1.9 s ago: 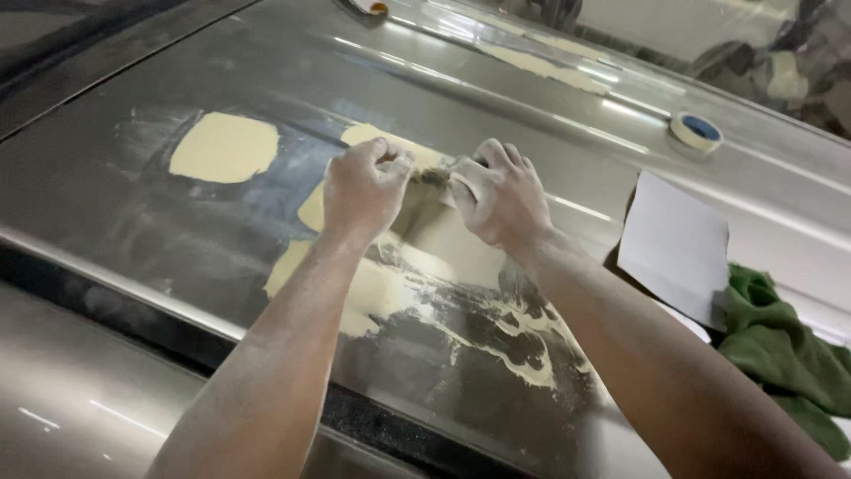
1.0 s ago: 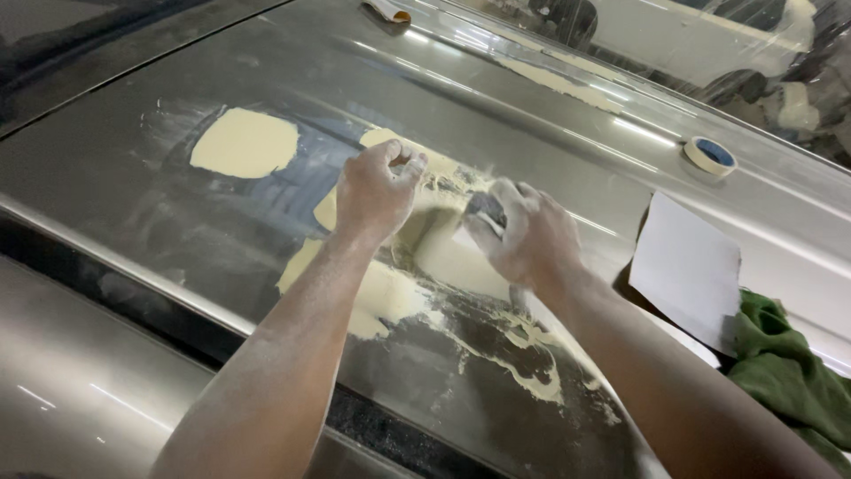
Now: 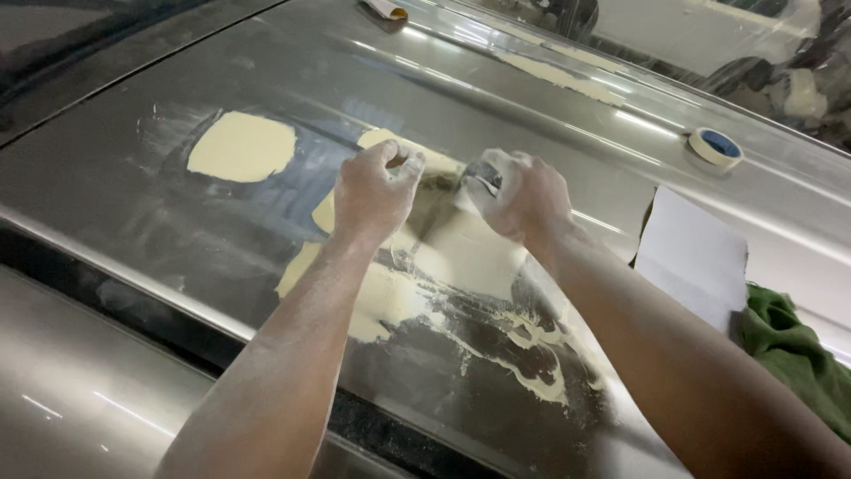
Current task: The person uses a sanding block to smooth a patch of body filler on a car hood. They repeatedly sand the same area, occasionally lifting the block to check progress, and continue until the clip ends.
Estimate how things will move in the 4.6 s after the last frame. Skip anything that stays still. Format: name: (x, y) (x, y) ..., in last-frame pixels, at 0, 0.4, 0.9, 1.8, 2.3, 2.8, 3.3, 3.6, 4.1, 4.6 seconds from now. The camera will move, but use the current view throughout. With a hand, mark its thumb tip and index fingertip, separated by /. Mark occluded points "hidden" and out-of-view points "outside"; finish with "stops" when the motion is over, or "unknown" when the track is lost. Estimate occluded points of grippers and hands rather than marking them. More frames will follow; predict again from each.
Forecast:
dark sanding block wrapped in white sandpaper: (484, 185) (481, 178) (473, 169) (461, 178) (447, 195) (444, 200) (471, 192) (479, 217) (484, 219) (479, 234)
left hand: (418, 156)/(414, 161) (423, 170)/(419, 172) (430, 164)/(426, 171) (427, 168)/(423, 176) stops
right hand: (471, 184)/(482, 167) (462, 173)/(482, 148) (452, 171)/(471, 143) (447, 174)/(463, 162) (430, 195)/(452, 168) (430, 204)/(450, 172) (459, 193)/(478, 163) (465, 223)/(478, 183) (476, 226)/(482, 203) (470, 227)/(476, 200)

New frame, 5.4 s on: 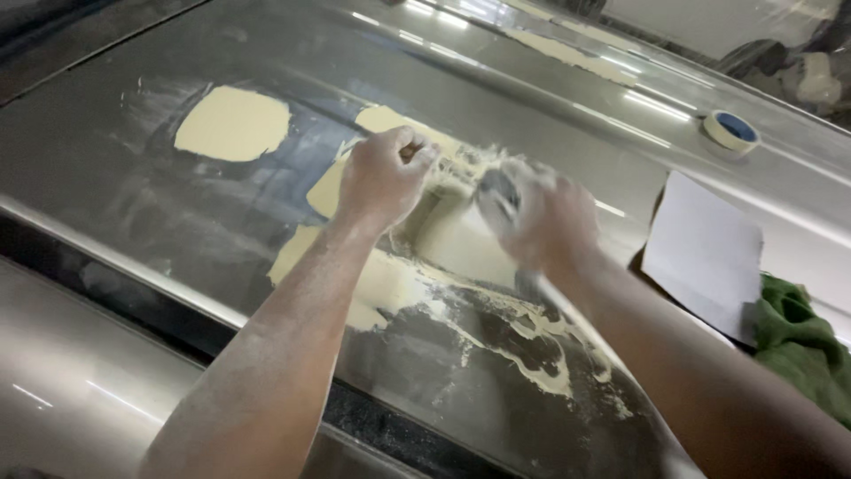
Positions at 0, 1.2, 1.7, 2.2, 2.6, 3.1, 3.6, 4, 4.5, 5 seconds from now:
dark sanding block wrapped in white sandpaper: (500, 200) (469, 252) (457, 253) (451, 242) (474, 183) (470, 176) (469, 176) (488, 155) (502, 161) (508, 168)
left hand: (433, 148)/(427, 157) (445, 159)/(437, 160) (442, 162)/(434, 175) (442, 160)/(435, 167) (437, 149)/(431, 161) (433, 149)/(427, 160) (438, 150)/(431, 162) (437, 156)/(431, 160) (440, 153)/(430, 158) (433, 158)/(427, 168)
right hand: (482, 196)/(501, 179) (462, 246)/(474, 219) (438, 254)/(455, 218) (442, 238)/(462, 222) (453, 179)/(477, 163) (458, 174)/(478, 158) (458, 181)/(479, 165) (469, 163)/(490, 133) (479, 158)/(502, 128) (483, 171)/(506, 138)

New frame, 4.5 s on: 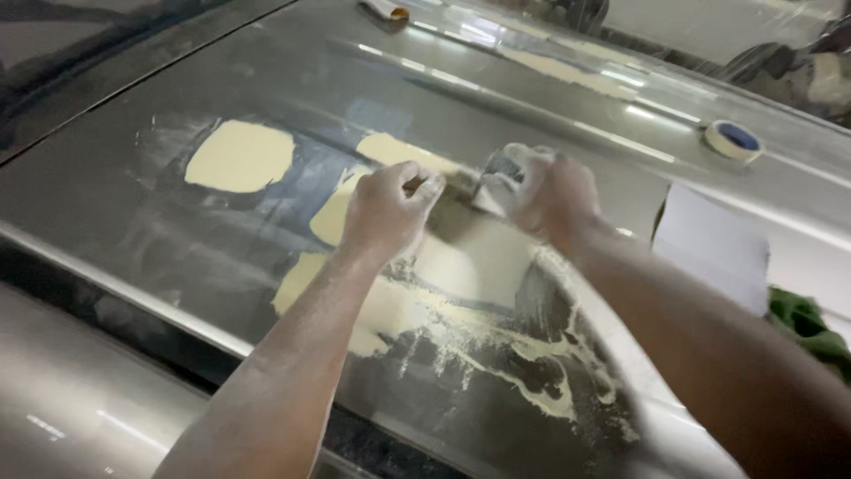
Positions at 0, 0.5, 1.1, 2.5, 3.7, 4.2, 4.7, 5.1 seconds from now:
dark sanding block wrapped in white sandpaper: (503, 181) (508, 187) (501, 212) (598, 237) (582, 234) (560, 242) (511, 266) (478, 274)
left hand: (441, 177)/(432, 182) (434, 181)/(429, 190) (437, 176)/(432, 184) (541, 320)/(487, 260) (532, 336)/(484, 251) (397, 229)/(400, 165) (407, 186)/(378, 145) (409, 159)/(374, 130)
right hand: (479, 180)/(502, 149) (484, 191)/(506, 159) (495, 215)/(511, 196) (610, 191)/(570, 209) (596, 179)/(554, 206) (579, 200)/(538, 212) (498, 306)/(496, 245) (467, 312)/(465, 230)

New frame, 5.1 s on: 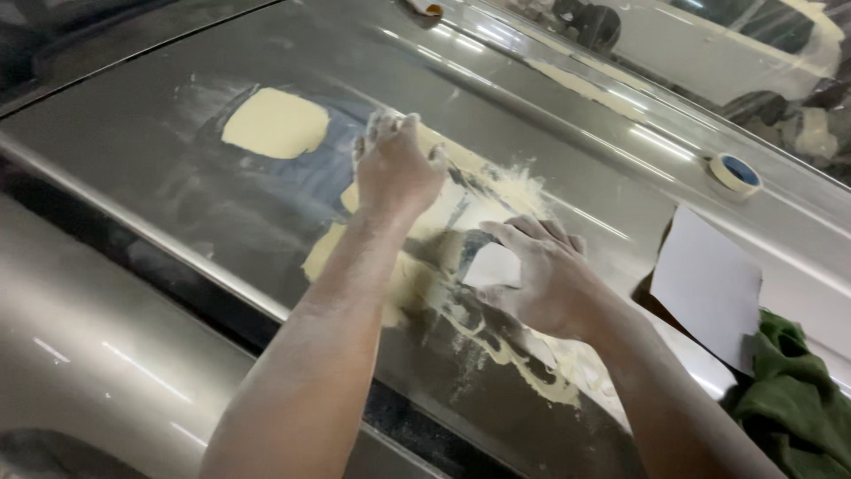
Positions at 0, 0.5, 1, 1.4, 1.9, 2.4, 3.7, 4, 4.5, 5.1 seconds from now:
dark sanding block wrapped in white sandpaper: (493, 265) (498, 271) (492, 267) (487, 259) (471, 241) (484, 206) (487, 208) (495, 212) (480, 211) (469, 226)
left hand: (438, 146)/(407, 114) (443, 152)/(412, 121) (443, 152)/(413, 123) (445, 154)/(418, 125) (447, 159)/(416, 129) (447, 161)/(416, 130) (459, 168)/(432, 134) (462, 175)/(436, 149) (458, 174)/(436, 158) (454, 175)/(431, 150)
right hand: (480, 299)/(484, 222) (471, 302)/(501, 237) (467, 291)/(490, 241) (486, 244)/(482, 246) (470, 223)/(471, 238) (470, 207)/(475, 212) (485, 206)/(488, 208) (491, 227)/(501, 247) (471, 211)/(497, 240) (461, 227)/(477, 214)

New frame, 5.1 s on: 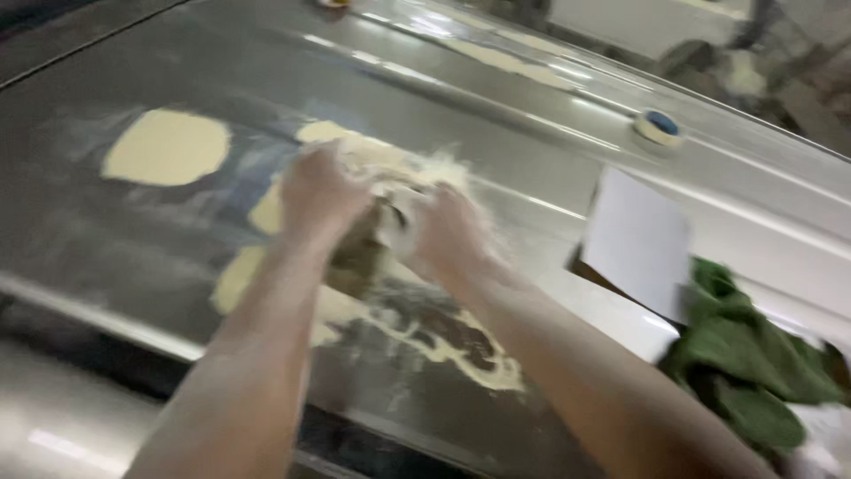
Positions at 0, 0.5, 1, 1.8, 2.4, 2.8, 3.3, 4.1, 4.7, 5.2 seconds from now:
dark sanding block wrapped in white sandpaper: (402, 220) (408, 237) (407, 252) (423, 192) (422, 193) (442, 197) (443, 216) (425, 228) (427, 241) (425, 233)
left hand: (378, 169)/(351, 148) (382, 167)/(354, 155) (379, 166)/(353, 148) (384, 170)/(363, 149) (400, 186)/(409, 162) (418, 232)/(426, 161) (430, 251)/(416, 187) (380, 244)/(394, 212) (381, 250)/(401, 221) (381, 247)/(397, 215)
right hand: (393, 221)/(410, 205) (390, 222)/(400, 223) (392, 234)/(397, 228) (415, 187)/(423, 184) (407, 198)/(423, 182) (434, 174)/(450, 151) (448, 257)/(461, 195) (435, 268)/(447, 218) (440, 268)/(446, 225) (431, 270)/(444, 219)

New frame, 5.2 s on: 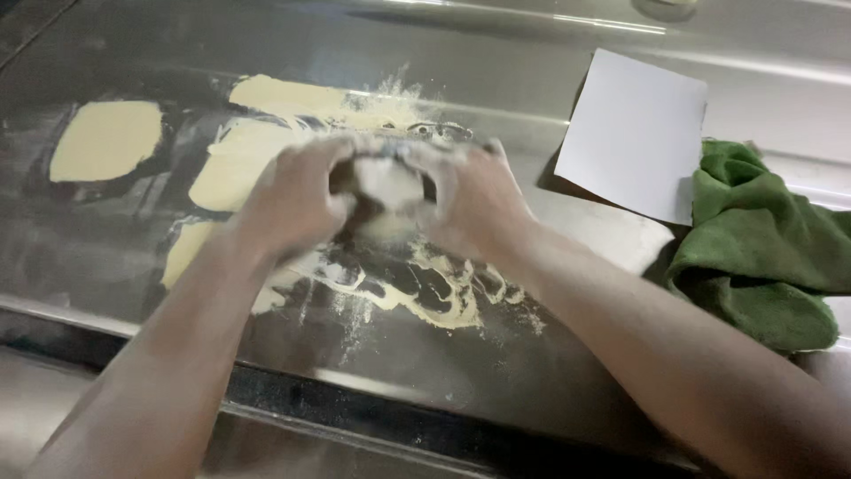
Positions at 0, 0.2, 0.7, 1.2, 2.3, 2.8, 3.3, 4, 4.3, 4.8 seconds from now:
dark sanding block wrapped in white sandpaper: (388, 177) (393, 181) (394, 215) (390, 208) (375, 140) (385, 144) (393, 156) (400, 193) (397, 205) (404, 221)
left hand: (343, 202)/(355, 164) (336, 211)/(351, 172) (353, 223)/(361, 171) (338, 220)/(353, 171) (334, 166)/(349, 130) (339, 163)/(356, 127) (347, 179)/(364, 142) (350, 210)/(373, 171) (344, 217)/(370, 178) (351, 226)/(376, 172)
right hand: (401, 216)/(407, 157) (404, 213)/(405, 152) (414, 249)/(418, 193) (407, 234)/(413, 184) (394, 166)/(392, 113) (403, 173)/(413, 127) (423, 191)/(426, 138) (428, 207)/(422, 172) (420, 234)/(416, 189) (422, 241)/(420, 188)

